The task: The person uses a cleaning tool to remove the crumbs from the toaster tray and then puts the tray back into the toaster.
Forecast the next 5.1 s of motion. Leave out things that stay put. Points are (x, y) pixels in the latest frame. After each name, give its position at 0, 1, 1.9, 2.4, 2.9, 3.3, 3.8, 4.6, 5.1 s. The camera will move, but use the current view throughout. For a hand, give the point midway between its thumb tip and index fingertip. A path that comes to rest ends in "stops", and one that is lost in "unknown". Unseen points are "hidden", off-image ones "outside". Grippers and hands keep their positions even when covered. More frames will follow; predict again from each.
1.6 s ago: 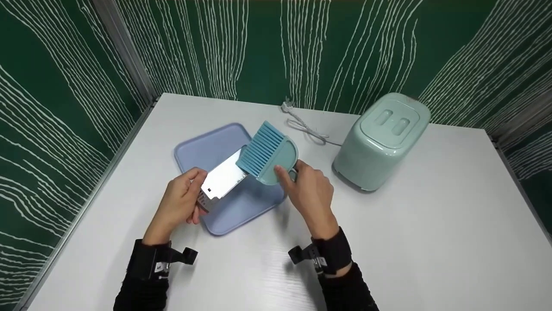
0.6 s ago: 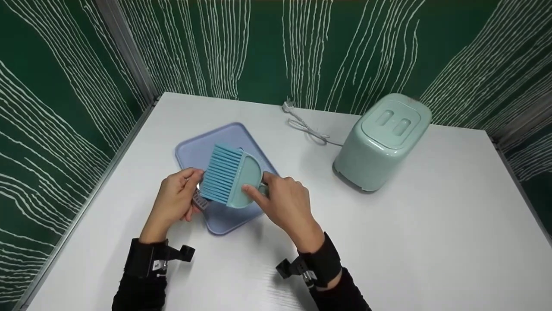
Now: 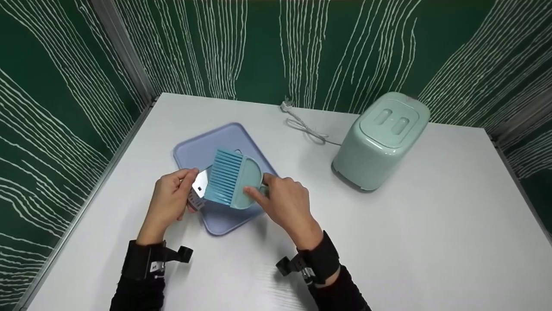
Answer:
teal hand brush: (235, 180) (250, 173) (269, 162) (265, 153) (230, 179) (241, 178) (259, 167) (281, 155) (244, 162)
metal crumb tray: (202, 186) (211, 179) (213, 178) (213, 181) (196, 191) (205, 186) (212, 180) (216, 179) (209, 188)
right hand: (266, 191) (276, 181) (294, 177) (290, 169) (262, 192) (270, 189) (286, 179) (305, 172) (272, 176)

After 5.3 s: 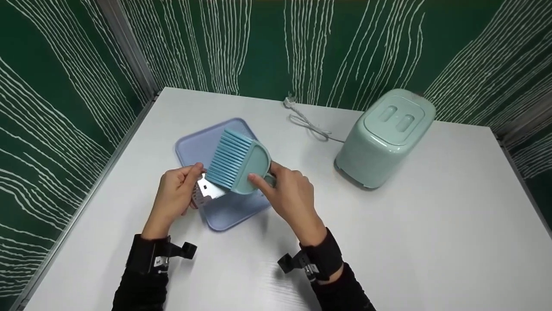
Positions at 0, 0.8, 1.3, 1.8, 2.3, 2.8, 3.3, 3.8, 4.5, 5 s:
teal hand brush: (239, 163) (250, 164) (267, 157) (275, 155) (280, 149) (279, 149) (278, 153) (281, 148) (276, 153) (271, 155)
metal crumb tray: (208, 188) (215, 182) (219, 175) (220, 173) (220, 171) stops
right hand: (267, 175) (276, 175) (293, 172) (301, 172) (306, 166) (303, 166) (303, 170) (306, 167) (300, 169) (297, 171)

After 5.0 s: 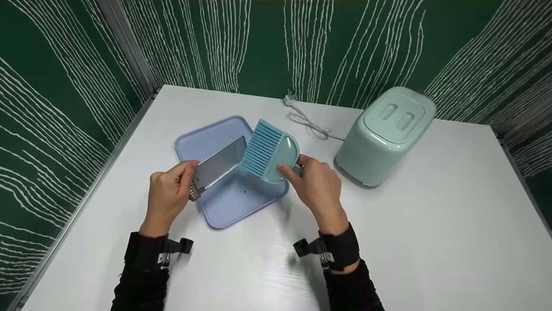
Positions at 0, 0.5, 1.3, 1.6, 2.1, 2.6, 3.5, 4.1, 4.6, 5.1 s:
teal hand brush: (271, 153) (239, 164) (237, 175) (247, 169) (267, 157) (276, 147) (276, 147) (279, 146) (277, 146) (273, 148)
metal crumb tray: (220, 165) (206, 181) (218, 170) (215, 171) (218, 168) (218, 167) (220, 166) (221, 165) stops
right hand: (296, 169) (270, 175) (273, 185) (280, 180) (294, 172) (301, 167) (301, 167) (305, 167) (303, 165) (298, 167)

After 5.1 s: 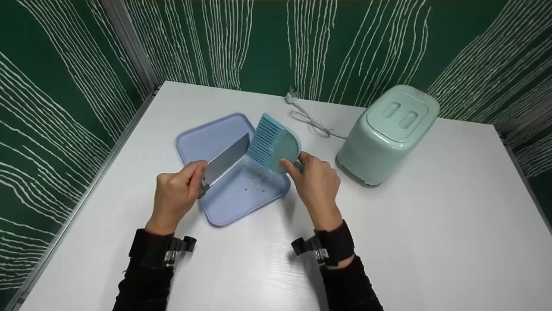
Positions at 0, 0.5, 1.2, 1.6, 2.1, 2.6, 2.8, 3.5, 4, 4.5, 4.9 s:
teal hand brush: (274, 145) (267, 152) (268, 149) (258, 157) (252, 165) (239, 192) (232, 207) (238, 194) (238, 203) (241, 196) (248, 182)
right hand: (300, 165) (292, 168) (293, 166) (284, 172) (285, 179) (269, 200) (260, 211) (269, 201) (267, 208) (273, 204) (280, 193)

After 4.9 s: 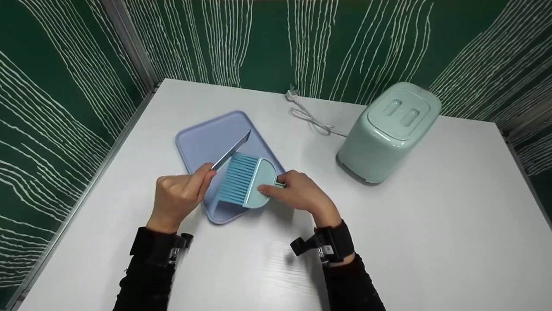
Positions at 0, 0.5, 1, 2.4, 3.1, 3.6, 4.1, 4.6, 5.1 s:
teal hand brush: (248, 181) (256, 171) (254, 169) (257, 171) (255, 173) (257, 173) (253, 177) (258, 170) (254, 181)

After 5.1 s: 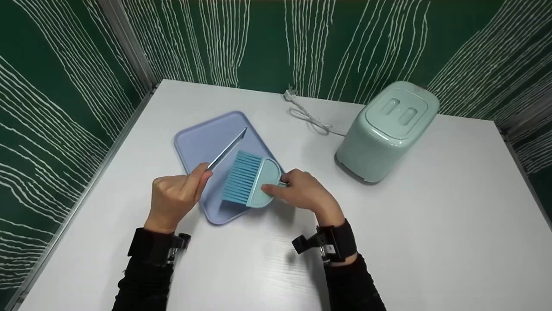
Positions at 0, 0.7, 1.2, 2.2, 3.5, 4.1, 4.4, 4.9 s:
teal hand brush: (253, 181) (258, 171) (256, 176) (282, 170) (406, 148) (455, 160) (448, 179) (429, 207)
left hand: (220, 169) (225, 171) (219, 168) (213, 160) (208, 159) stops
right hand: (283, 191) (285, 183) (284, 186) (308, 184) (428, 173) (469, 186) (466, 204) (456, 227)

